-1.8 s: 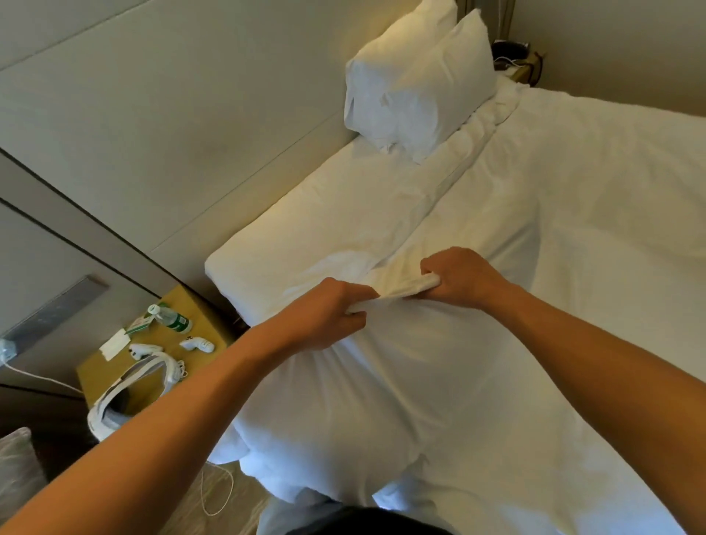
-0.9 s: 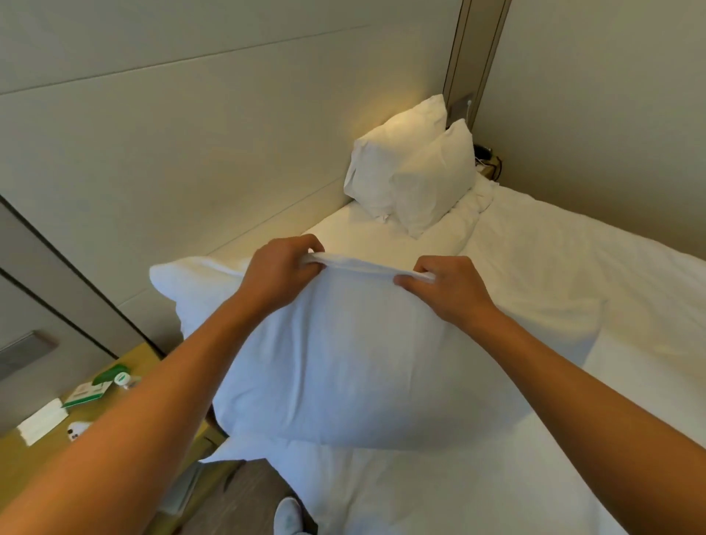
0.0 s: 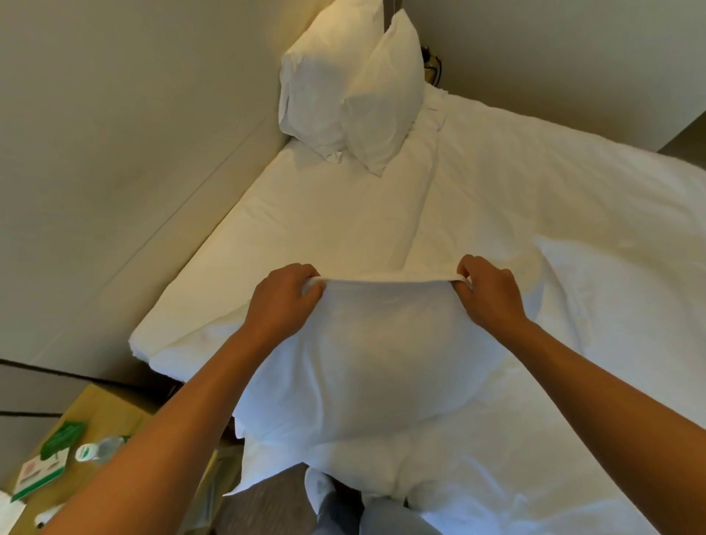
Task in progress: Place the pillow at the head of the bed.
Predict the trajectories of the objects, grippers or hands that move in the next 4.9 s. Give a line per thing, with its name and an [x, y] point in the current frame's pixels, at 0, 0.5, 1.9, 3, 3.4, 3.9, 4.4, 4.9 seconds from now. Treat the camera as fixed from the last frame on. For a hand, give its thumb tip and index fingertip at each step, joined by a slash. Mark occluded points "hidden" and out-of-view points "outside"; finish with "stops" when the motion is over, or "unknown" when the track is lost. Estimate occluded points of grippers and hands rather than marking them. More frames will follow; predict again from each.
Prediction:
large white pillow: [375, 353] [392, 330] [395, 326] [237, 203] [228, 224] [215, 209] [234, 208] [250, 188]
left hand: [319, 280]/[316, 286] [311, 248]/[305, 254] [296, 259]/[292, 278] [121, 194]/[124, 214] [153, 199]/[157, 213] [145, 189]/[150, 198] [150, 193]/[147, 206] [167, 167]/[167, 183]
right hand: [455, 277]/[464, 284] [445, 239]/[459, 244] [466, 235]/[466, 249] [320, 116]/[322, 127] [304, 165]/[309, 175] [286, 147]/[292, 148] [305, 161]/[306, 163] [328, 131]/[326, 138]

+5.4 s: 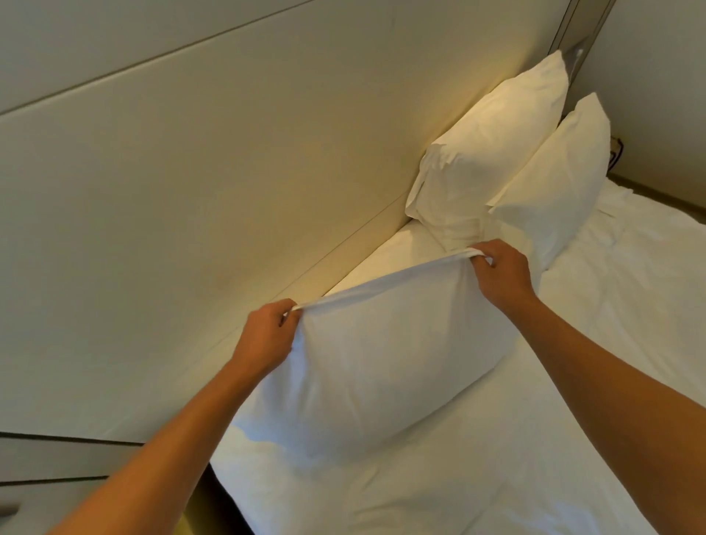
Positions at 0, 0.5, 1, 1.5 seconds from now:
large white pillow: [381, 353] [343, 293] [332, 263] [325, 271]
left hand: [296, 307]/[297, 325] [246, 243]/[249, 262] [316, 310]/[308, 280] [310, 326]/[304, 299]
right hand: [477, 251]/[473, 251] [417, 173]/[414, 175] [363, 278]/[374, 256] [349, 321]/[364, 297]

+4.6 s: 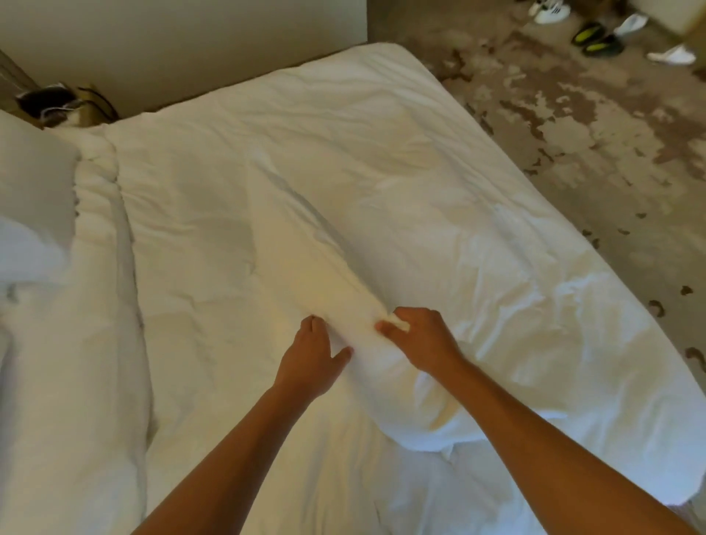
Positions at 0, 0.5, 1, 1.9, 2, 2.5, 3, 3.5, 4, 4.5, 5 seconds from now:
smaller white pillow: [353, 314] [207, 507] outside outside outside outside outside outside outside outside outside
left hand: [349, 348]/[321, 323] [145, 460]/[107, 384] outside outside outside outside outside outside outside outside outside
right hand: [377, 323]/[386, 328] [185, 432]/[204, 437] outside outside/[109, 534] outside/[114, 526] [71, 495]/[86, 489] [41, 508]/[72, 510] [102, 465]/[121, 472] [93, 465]/[109, 474] [80, 449]/[92, 459] outside

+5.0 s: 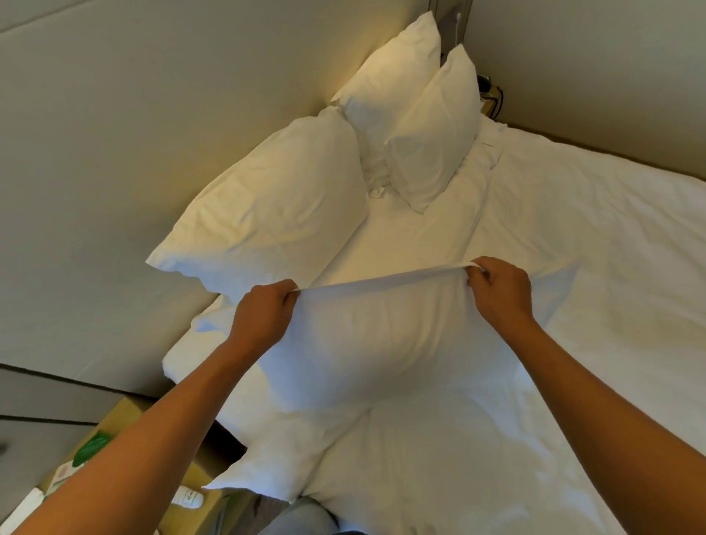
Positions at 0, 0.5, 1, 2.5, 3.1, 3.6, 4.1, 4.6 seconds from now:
smaller white pillow: [386, 336] [350, 256] [331, 236] [324, 242] [318, 235] [302, 213] [311, 227] [306, 229]
left hand: [291, 290]/[295, 300] [274, 255]/[277, 270] [271, 234]/[276, 248] [289, 246]/[276, 237] [305, 281]/[314, 255] [288, 259]/[291, 227] [297, 274]/[297, 245] [286, 288]/[280, 268]
right hand: [475, 268]/[469, 282] [427, 183]/[423, 190] [382, 154]/[381, 160] [344, 214]/[358, 194] [334, 243]/[369, 234] [310, 215]/[346, 207] [332, 248]/[346, 237] [365, 219]/[361, 219]

